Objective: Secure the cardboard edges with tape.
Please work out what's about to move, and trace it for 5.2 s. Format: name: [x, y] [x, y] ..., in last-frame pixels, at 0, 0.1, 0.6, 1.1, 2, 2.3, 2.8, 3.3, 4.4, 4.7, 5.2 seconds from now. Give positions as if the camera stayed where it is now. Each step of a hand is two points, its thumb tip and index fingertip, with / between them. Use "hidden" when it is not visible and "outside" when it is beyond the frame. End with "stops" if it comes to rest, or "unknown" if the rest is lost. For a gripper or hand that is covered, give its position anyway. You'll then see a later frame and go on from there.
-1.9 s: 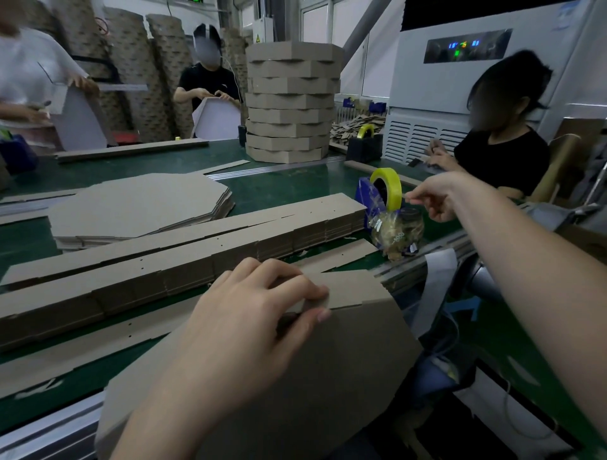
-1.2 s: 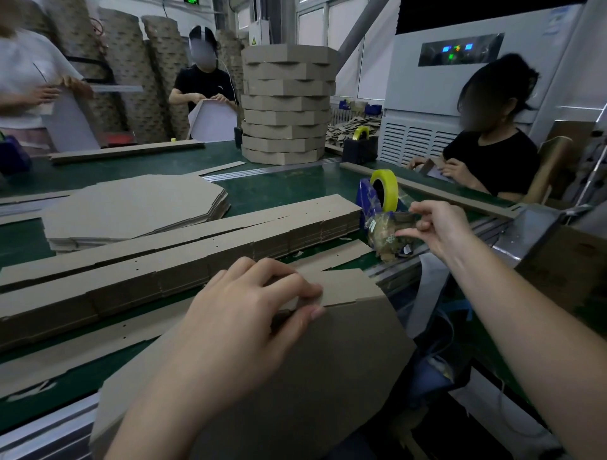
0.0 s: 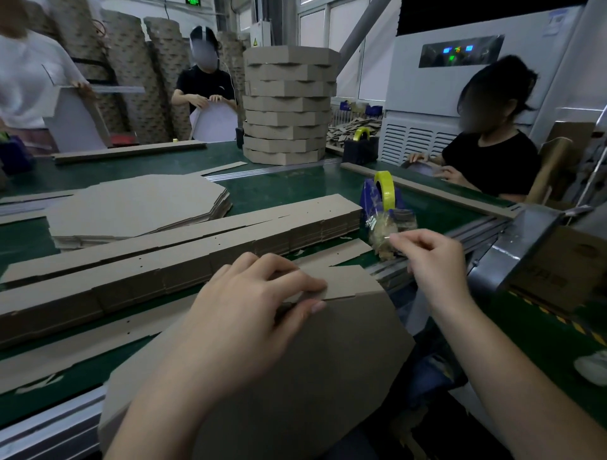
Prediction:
octagonal cardboard panel with rim: [275, 375] [277, 375] [271, 380] [274, 382] [239, 393] [198, 398] [90, 428] [75, 425] outside outside [276, 427]
long creased cardboard strip: [188, 233] [188, 233] [188, 233] [188, 233] [188, 233] [188, 233] [198, 230] [160, 213] [312, 171] [423, 236] [387, 269]
piece of clear tape: [385, 233] [375, 233] [325, 302] [325, 303] hidden hidden hidden hidden hidden hidden hidden
left hand: [324, 297]/[328, 288] [327, 296]/[327, 290] [319, 301]/[309, 298] [310, 304]/[339, 288] [296, 311]/[285, 299] [236, 313]/[225, 286] [106, 314]/[98, 301] [97, 319]/[77, 293] outside/[42, 345] [139, 421]/[140, 348] [162, 392]/[157, 342]
right hand: [388, 234]/[387, 238] [378, 239]/[375, 244] [342, 300]/[329, 314] [329, 306]/[321, 326] [342, 258]/[332, 289] [255, 215]/[257, 225] [135, 251]/[146, 241] [123, 230]/[123, 205] [209, 224]/[199, 102] [371, 237]/[333, 174] [367, 272]/[335, 239]

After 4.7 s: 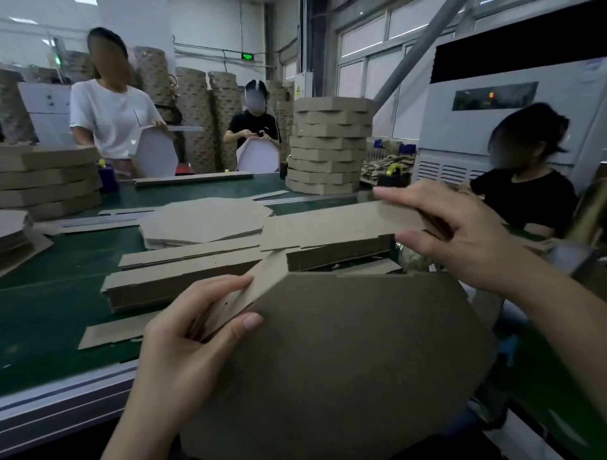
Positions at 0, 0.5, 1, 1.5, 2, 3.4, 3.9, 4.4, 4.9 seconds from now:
octagonal cardboard panel with rim: [337, 372] [327, 358] [325, 354] [320, 350] [324, 345] [326, 344] [327, 338] stops
long creased cardboard strip: [427, 223] [408, 256] [403, 261] [390, 262] [395, 265] [370, 266] stops
left hand: [257, 321]/[255, 285] [255, 326]/[253, 293] [251, 324]/[253, 294] [322, 281]/[337, 262] [338, 283]/[351, 267] [345, 281]/[355, 272] [347, 280]/[355, 270] [349, 279]/[359, 270] [349, 278]/[350, 277]
right hand: [397, 229]/[374, 191] [394, 263]/[371, 240] [390, 267]/[369, 245] [374, 273]/[354, 250] [377, 280]/[354, 251] [418, 223]/[424, 234] [424, 222]/[424, 221] [434, 246]/[434, 252] [429, 246]/[428, 259]

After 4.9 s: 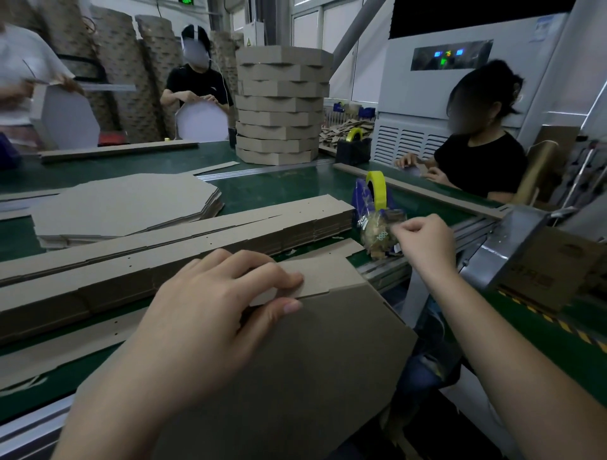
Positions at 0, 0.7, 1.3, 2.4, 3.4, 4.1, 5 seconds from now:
octagonal cardboard panel with rim: [267, 382] [259, 384] [261, 391] [263, 399] [274, 371] [276, 364] [282, 369]
long creased cardboard strip: [324, 273] [318, 274] [322, 277] [304, 288] [335, 287] [337, 285] [342, 284]
piece of clear tape: [387, 223] [300, 295] [302, 301] hidden hidden hidden hidden
piece of clear tape: hidden hidden hidden hidden hidden [390, 207] [355, 223]
left hand: [295, 297]/[299, 287] [281, 300]/[295, 288] [282, 309]/[310, 292] [283, 338]/[268, 273] [300, 312]/[295, 278] [305, 313]/[301, 277] [295, 313]/[296, 264]
right hand: [394, 225]/[393, 240] [301, 291]/[297, 309] [311, 303]/[295, 328] [318, 294]/[308, 257] [398, 191]/[397, 201] [392, 202]/[392, 202] [358, 222]/[364, 228]

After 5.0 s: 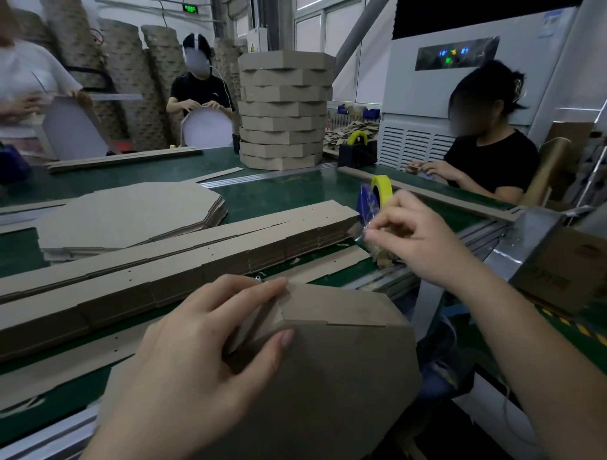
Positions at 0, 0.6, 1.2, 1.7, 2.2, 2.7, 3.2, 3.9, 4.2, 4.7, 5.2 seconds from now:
octagonal cardboard panel with rim: [280, 400] [264, 410] [266, 412] [263, 406] [265, 399] [266, 395] [273, 391] [270, 396] [266, 400] [262, 403] [270, 414]
long creased cardboard strip: [343, 304] [331, 312] [337, 312] [333, 306] [333, 301] [333, 300] [337, 296] [337, 299] [335, 304] [333, 306] [343, 314]
piece of clear tape: [358, 233] [266, 301] [278, 317] [275, 310] [276, 306] [276, 304] [279, 301] [285, 303] [283, 307] [281, 310] [290, 316]
piece of clear tape: hidden hidden hidden hidden hidden [396, 212] [398, 221] [284, 267] [261, 287] [269, 291] [278, 297]
left hand: [293, 339]/[295, 282] [283, 346]/[260, 300] [289, 337]/[257, 340] [290, 332]/[238, 343] [290, 328]/[236, 338] [289, 329]/[237, 339] [292, 324]/[240, 333] [281, 336]/[258, 334] [278, 340]/[261, 336] [276, 345]/[279, 289] [280, 348]/[281, 301]
right hand: [362, 232]/[368, 239] [279, 303]/[287, 310] [277, 305]/[302, 313] [331, 252]/[357, 262] [390, 210]/[395, 221] [395, 205]/[396, 206] [405, 225]/[410, 230] [303, 250]/[313, 263] [274, 283]/[285, 291] [278, 287]/[293, 294] [275, 293]/[320, 304]

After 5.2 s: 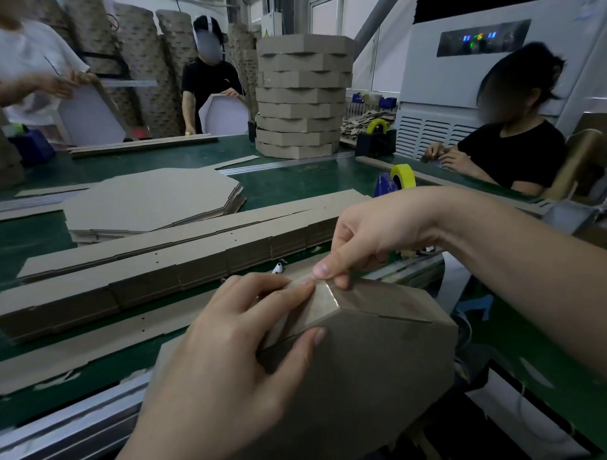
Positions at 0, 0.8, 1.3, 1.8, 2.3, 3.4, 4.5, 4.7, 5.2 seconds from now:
octagonal cardboard panel with rim: [311, 396] [279, 408] [312, 401] [298, 439] [283, 429] [294, 401] [299, 382] [301, 381] [305, 384]
long creased cardboard strip: [384, 301] [344, 297] [297, 269] [338, 327] [322, 306] [353, 282] [351, 271] [353, 271] [357, 273]
yellow tape roll: [403, 178] [403, 178] [403, 178] [403, 178] [403, 178] [403, 178] [411, 185] [414, 184] [415, 189]
piece of clear tape: hidden hidden hidden hidden hidden hidden [429, 205] [433, 206] [429, 242]
left hand: [321, 331]/[317, 285] [321, 330]/[320, 295] [235, 337]/[253, 274] [335, 369]/[330, 323] [299, 345]/[305, 295] [321, 311]/[327, 284] [321, 300]/[326, 275] [321, 300]/[327, 272] [328, 301]/[332, 276]
right hand: [312, 277]/[357, 290] [336, 287]/[314, 279] [392, 331]/[361, 264] [342, 320]/[322, 309] [337, 289]/[321, 283] [427, 193]/[418, 197] [437, 210]/[447, 213] [440, 217]/[453, 219] [433, 233]/[431, 246]

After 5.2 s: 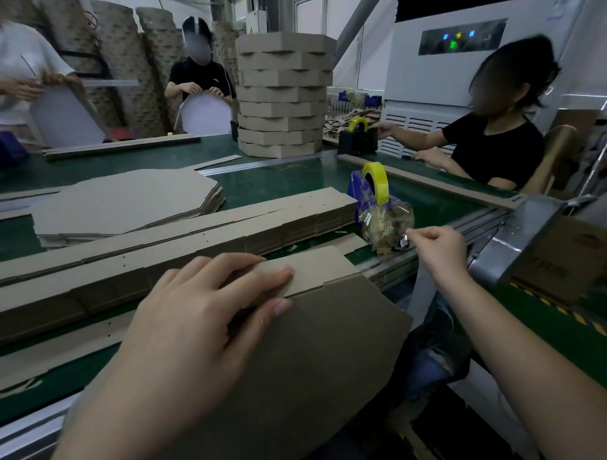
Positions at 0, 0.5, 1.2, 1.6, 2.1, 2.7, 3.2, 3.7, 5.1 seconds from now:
octagonal cardboard panel with rim: [258, 381] [244, 395] [245, 399] [245, 400] [239, 400] [216, 408] [270, 404] [257, 413] [253, 379]
long creased cardboard strip: [313, 269] [300, 271] [300, 275] [299, 277] [297, 275] [295, 280] [340, 287] [291, 307] [320, 285]
piece of clear tape: [402, 237] [372, 218] [283, 294] [282, 306] [287, 308] hidden hidden hidden hidden
left hand: [281, 298]/[291, 274] [275, 297]/[283, 291] [267, 311]/[278, 294] [268, 307]/[290, 284] [295, 295]/[277, 299] [325, 311]/[288, 238] [308, 349]/[303, 258] [253, 347]/[271, 292] [293, 304]/[307, 285]
right hand: [406, 229]/[404, 242] [383, 216]/[384, 219] [284, 290]/[285, 323] [292, 330]/[279, 334] [291, 306]/[278, 342] [332, 274]/[306, 273] [367, 268]/[361, 273] [313, 291]/[314, 285] [394, 187]/[393, 186]

